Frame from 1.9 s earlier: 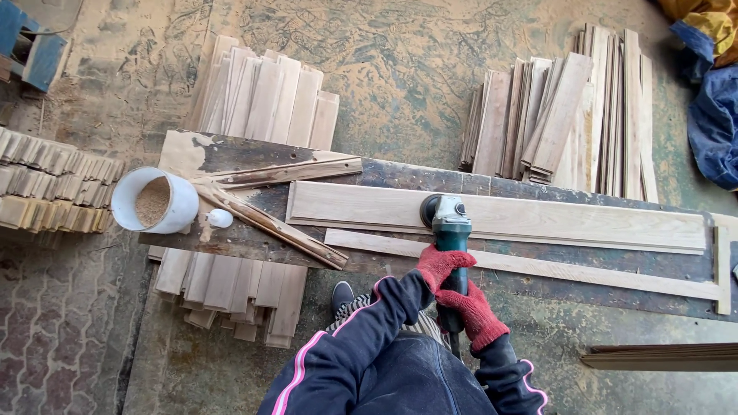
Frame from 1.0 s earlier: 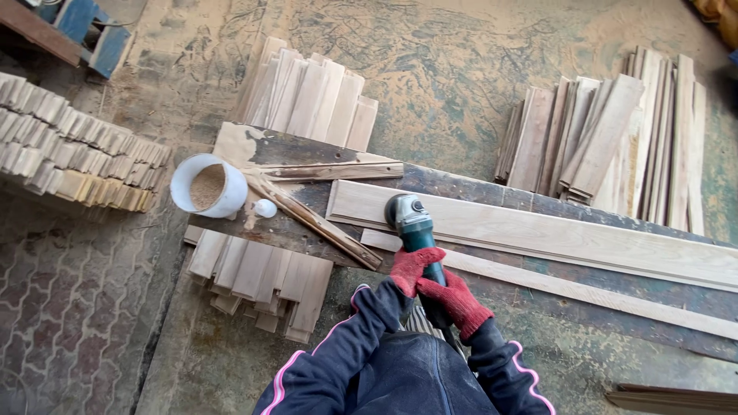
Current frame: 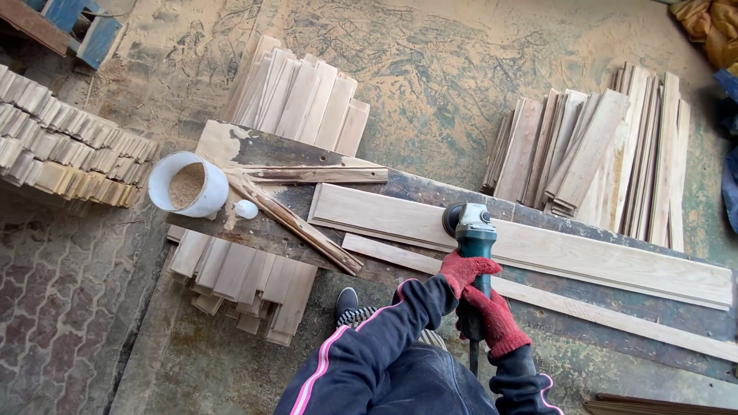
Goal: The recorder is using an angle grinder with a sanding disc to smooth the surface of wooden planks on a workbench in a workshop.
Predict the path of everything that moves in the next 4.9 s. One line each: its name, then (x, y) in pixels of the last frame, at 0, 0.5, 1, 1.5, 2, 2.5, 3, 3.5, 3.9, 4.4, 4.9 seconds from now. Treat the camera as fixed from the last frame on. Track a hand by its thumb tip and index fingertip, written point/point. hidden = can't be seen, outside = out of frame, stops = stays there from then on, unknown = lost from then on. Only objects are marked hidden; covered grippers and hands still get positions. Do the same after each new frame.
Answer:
teal angle grinder: (475, 251) (395, 228) (364, 234) (478, 261) (423, 253) (351, 239) (342, 237) (461, 256) (457, 249) (375, 229) (402, 246)
left hand: (492, 268)/(481, 260) (415, 233)/(404, 227) (385, 234)/(372, 232) (495, 279)/(485, 270) (438, 265)/(427, 256) (372, 241)/(360, 240) (365, 241)/(353, 238) (475, 272)/(465, 262) (474, 265)/(464, 258) (391, 233)/(383, 227) (419, 250)/(406, 245)
right hand: (468, 288)/(464, 293) (381, 267)/(394, 271) (357, 272)/(371, 273) (472, 301)/(466, 302) (409, 299)/(417, 297) (339, 281)/(356, 279) (330, 279)/(347, 274) (447, 295)/(447, 298) (451, 286)/(447, 289) (364, 267)/(375, 265) (398, 288)/(404, 281)

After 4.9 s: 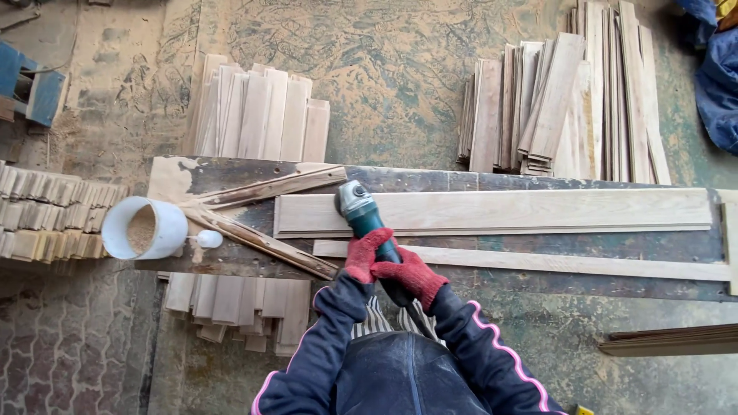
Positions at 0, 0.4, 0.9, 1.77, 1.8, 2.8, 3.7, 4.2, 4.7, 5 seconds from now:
teal angle grinder: (371, 231) (484, 232) (455, 222) (464, 219) (458, 218) (435, 232) (449, 219) (471, 219) (376, 240) (415, 226)
left hand: (391, 231)/(380, 230) (496, 242)/(481, 231) (470, 231)/(454, 223) (482, 222)/(468, 217) (477, 221)/(462, 215) (461, 230)/(447, 228) (463, 219)/(451, 214) (485, 223)/(471, 217) (396, 238)/(385, 236) (434, 225)/(422, 219)
right hand: (370, 272)/(379, 264) (473, 274)/(481, 271) (443, 264)/(452, 260) (457, 259)/(464, 258) (454, 259)/(460, 257) (442, 273)/(448, 268) (451, 260)/(456, 254) (466, 260)/(473, 260) (381, 283)/(392, 273) (416, 270)/(424, 265)

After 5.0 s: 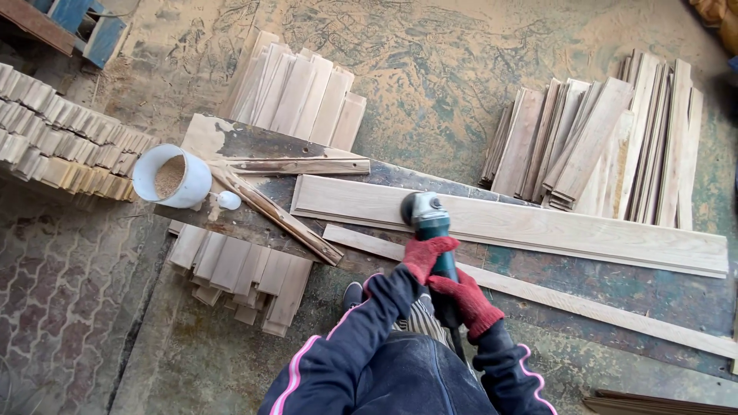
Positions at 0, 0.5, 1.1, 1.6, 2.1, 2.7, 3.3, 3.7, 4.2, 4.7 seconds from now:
teal angle grinder: (434, 239) (436, 234) (450, 228) (458, 227) (457, 231) (454, 228) (467, 235) (375, 219) (434, 228) (472, 247)
left hand: (453, 243)/(441, 234) (452, 241)/(444, 234) (465, 231)/(453, 222) (479, 232)/(464, 223) (476, 233)/(460, 225) (471, 229)/(456, 221) (483, 242)/(474, 236) (394, 219)/(384, 215) (447, 229)/(441, 223) (489, 256)/(479, 249)
right hand: (426, 283)/(434, 280) (429, 279)/(432, 276) (442, 264)/(448, 264) (449, 262)/(458, 265) (447, 265)/(456, 266) (446, 262)/(452, 264) (458, 270)/(455, 276) (364, 258)/(374, 254) (423, 268)/(431, 266) (463, 284)/(460, 290)

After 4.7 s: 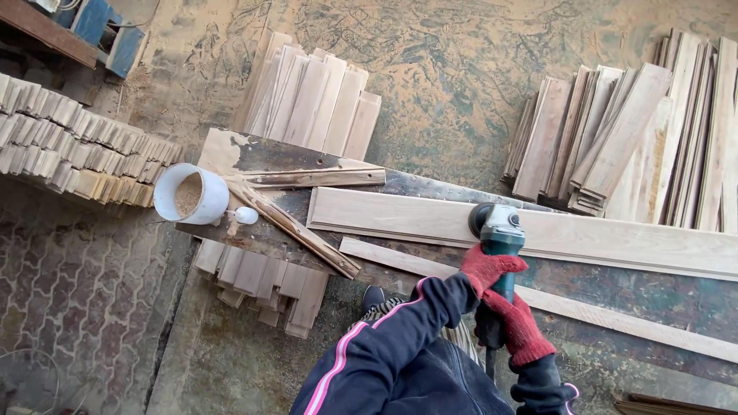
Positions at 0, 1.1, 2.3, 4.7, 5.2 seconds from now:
teal angle grinder: (499, 255) (438, 250) (349, 338) hidden hidden
long wide pale wooden plank: (533, 235) (533, 235) (548, 236) (577, 253) (561, 246)
left hand: (519, 266)/(506, 256) (460, 253)/(445, 248) (344, 337)/(341, 314) unknown
right hand: (489, 294)/(486, 298) (437, 297)/(443, 293) (570, 252)/(577, 239) (558, 250)/(543, 255) (493, 249)/(523, 211)

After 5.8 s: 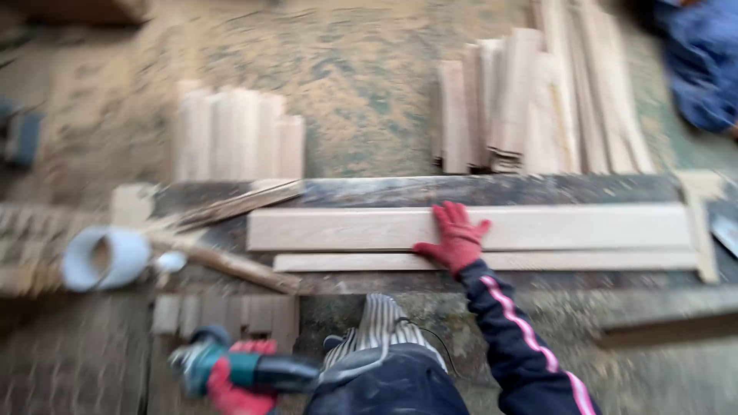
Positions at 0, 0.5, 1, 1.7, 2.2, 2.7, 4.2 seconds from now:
teal angle grinder: (240, 370) (305, 288) (404, 266) (420, 267) (413, 262) (387, 257) (290, 243)
left hand: (238, 366)/(251, 348) (317, 291)/(323, 283) (421, 299)/(413, 281) (440, 293)/(427, 274) (433, 287)/(420, 273) (394, 289)/(393, 272) (321, 266)/(317, 249)
right hand: (412, 249)/(435, 208) (345, 353)/(340, 314) (406, 328)/(412, 308) (422, 323)/(425, 308) (417, 316)/(416, 301) (381, 307)/(381, 295) (275, 299)/(289, 288)

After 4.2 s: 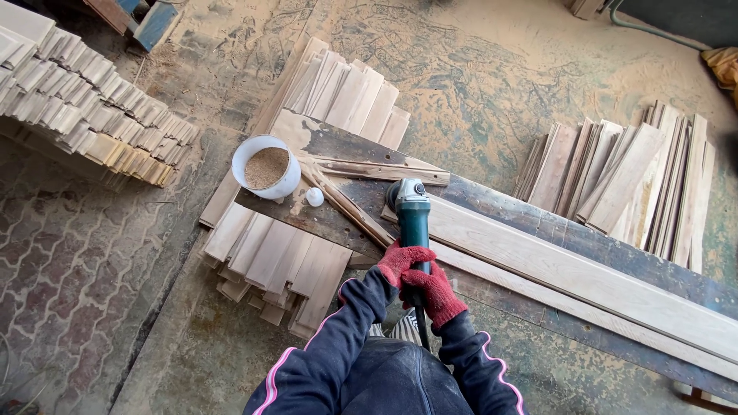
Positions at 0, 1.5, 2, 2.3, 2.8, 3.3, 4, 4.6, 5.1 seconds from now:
teal angle grinder: (414, 228) (426, 251) (422, 256) (504, 281) (501, 284) (455, 266) (448, 251) (413, 237) (413, 232)
left hand: (431, 259)/(420, 242) (439, 270)/(431, 264) (441, 267)/(428, 255) (512, 299)/(496, 283) (511, 304)/(493, 288) (470, 277)/(460, 269) (465, 267)/(457, 257) (430, 242)/(419, 239) (428, 238)/(418, 233)
right hand: (402, 275)/(410, 269) (408, 305)/(417, 296) (410, 307)/(419, 300) (489, 318)/(487, 321) (489, 318)/(488, 322) (445, 304)/(448, 308) (447, 292)/(441, 292) (411, 276)/(416, 281) (409, 271)/(414, 276)

